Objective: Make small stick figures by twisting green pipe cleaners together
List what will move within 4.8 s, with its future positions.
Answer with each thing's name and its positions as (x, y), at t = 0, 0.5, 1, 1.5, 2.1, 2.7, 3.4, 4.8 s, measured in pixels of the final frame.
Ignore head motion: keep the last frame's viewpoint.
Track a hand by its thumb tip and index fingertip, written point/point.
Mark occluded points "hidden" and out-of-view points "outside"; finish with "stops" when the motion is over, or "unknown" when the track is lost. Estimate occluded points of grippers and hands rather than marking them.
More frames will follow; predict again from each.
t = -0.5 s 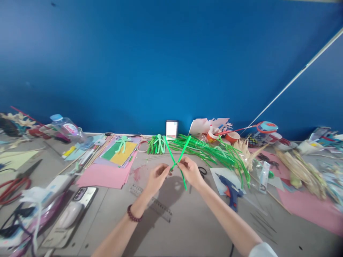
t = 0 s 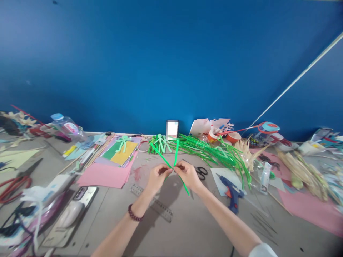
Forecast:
left hand: (173, 170)/(170, 172) (173, 169)/(172, 173) (173, 171)/(172, 172) (177, 177)/(178, 177) (176, 171)/(173, 183) (176, 172)/(177, 181) (175, 173)/(174, 184) (170, 173)/(174, 169)
right hand: (174, 168)/(175, 169) (173, 167)/(174, 170) (174, 170)/(172, 169) (174, 173)/(173, 170) (176, 165)/(178, 169) (176, 167)/(176, 168) (174, 175)/(174, 173) (175, 168)/(175, 170)

